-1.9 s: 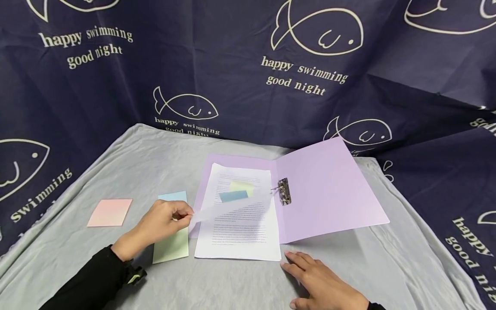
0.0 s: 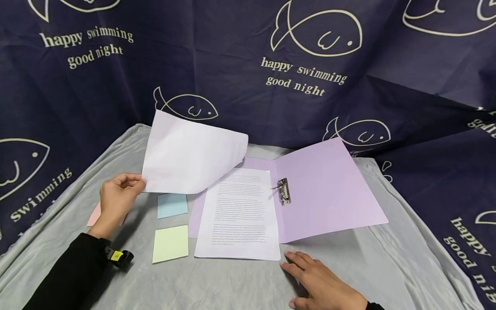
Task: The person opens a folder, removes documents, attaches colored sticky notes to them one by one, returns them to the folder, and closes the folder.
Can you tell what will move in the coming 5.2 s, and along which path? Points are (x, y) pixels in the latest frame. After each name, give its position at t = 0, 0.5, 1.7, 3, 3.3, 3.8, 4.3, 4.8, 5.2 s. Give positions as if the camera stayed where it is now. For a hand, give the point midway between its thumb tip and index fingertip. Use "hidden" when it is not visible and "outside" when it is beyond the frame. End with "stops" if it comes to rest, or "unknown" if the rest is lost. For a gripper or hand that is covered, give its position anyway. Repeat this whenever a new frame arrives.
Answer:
printed sheet with green and blue sticky notes: (194, 155) (184, 165) (187, 162) (183, 162) stops
pink sticky note pad: (95, 215) (95, 215) (95, 215) (95, 215) (95, 215) (116, 212) (140, 190) (196, 200) (228, 215)
left hand: (137, 180) (129, 174) (136, 179) (120, 208) (114, 218) (109, 216) (138, 190) (197, 196) (229, 215)

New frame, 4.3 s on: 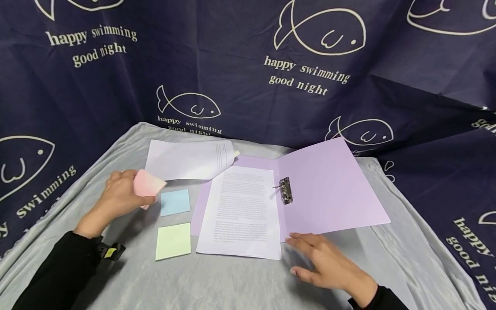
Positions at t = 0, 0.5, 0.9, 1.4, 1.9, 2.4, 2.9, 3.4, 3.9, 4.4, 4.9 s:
pink sticky note pad: (149, 185) (205, 194) (234, 211) (236, 213) (237, 214) (239, 216) (239, 216) (237, 213) (236, 215) (237, 221) (235, 223)
left hand: (142, 188) (200, 195) (232, 213) (231, 213) (227, 215) (230, 217) (231, 218) (232, 214) (232, 216) (233, 220) (231, 221)
right hand: (286, 258) (255, 225) (244, 209) (246, 212) (251, 207) (244, 218) (243, 225) (240, 224) (245, 228) (247, 221) (245, 215)

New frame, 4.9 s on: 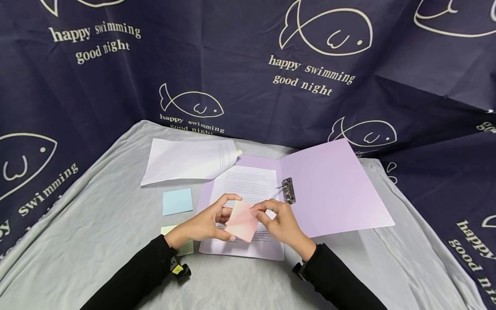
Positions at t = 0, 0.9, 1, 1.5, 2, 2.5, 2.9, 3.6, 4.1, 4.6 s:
pink sticky note pad: (241, 225) (242, 231) (242, 231) (239, 229) (236, 228) (204, 217) (178, 214) (163, 214) (150, 216) (144, 219)
single pink sticky note: (244, 216) (251, 201) (252, 200) (262, 193) (265, 194) (254, 191) (250, 178) (244, 184) (244, 184) (250, 184)
left hand: (235, 221) (233, 228) (233, 228) (230, 230) (227, 229) (196, 217) (169, 214) (154, 214) (141, 216) (133, 219)
right hand: (249, 215) (260, 201) (261, 200) (272, 193) (275, 192) (259, 187) (256, 178) (247, 186) (244, 194) (239, 189)

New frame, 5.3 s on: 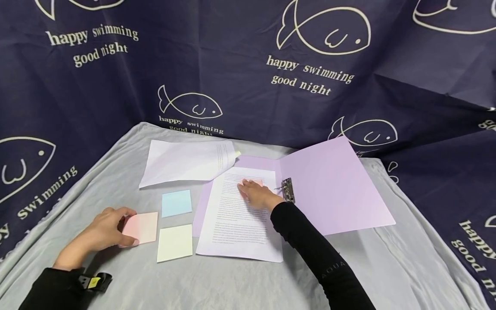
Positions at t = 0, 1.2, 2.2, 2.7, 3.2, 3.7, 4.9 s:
left hand: (130, 230) (205, 224) (211, 239) stops
right hand: (242, 193) (239, 191) (248, 190) (246, 191) (238, 191) (249, 200) (251, 219)

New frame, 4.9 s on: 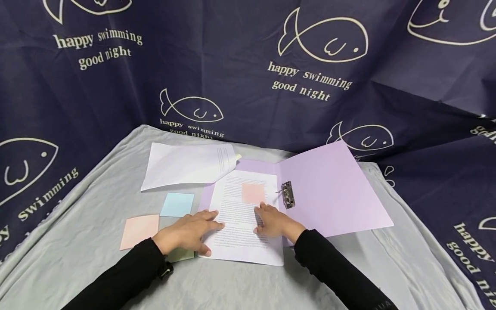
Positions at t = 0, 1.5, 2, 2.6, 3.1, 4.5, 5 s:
white printed sheet: (243, 216) (243, 216) (243, 216) (246, 211) (246, 208) (225, 167) (201, 160)
right hand: (252, 221) (267, 275) (267, 275) (275, 279) stops

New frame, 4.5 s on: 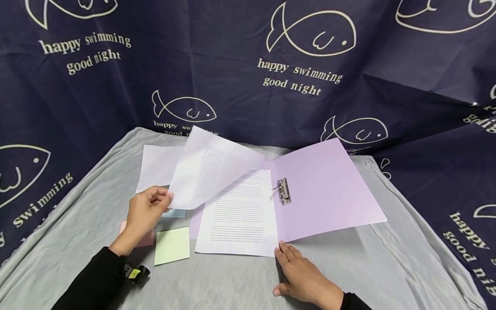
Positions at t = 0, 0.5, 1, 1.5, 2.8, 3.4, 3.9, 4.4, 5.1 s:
white printed sheet: (216, 166) (193, 160) (182, 166) stops
green sticky note pad: (172, 245) (172, 245) (172, 245) (172, 245) (172, 245) (172, 245) (177, 242) (180, 236) (211, 214)
left hand: (166, 196) (145, 185) (132, 179) (127, 176) (182, 226) (173, 253) (170, 252) (173, 242) (212, 213)
right hand: (272, 275) (272, 275) (272, 275) (272, 275) (272, 274) (272, 274) (272, 274) (272, 274) (258, 231)

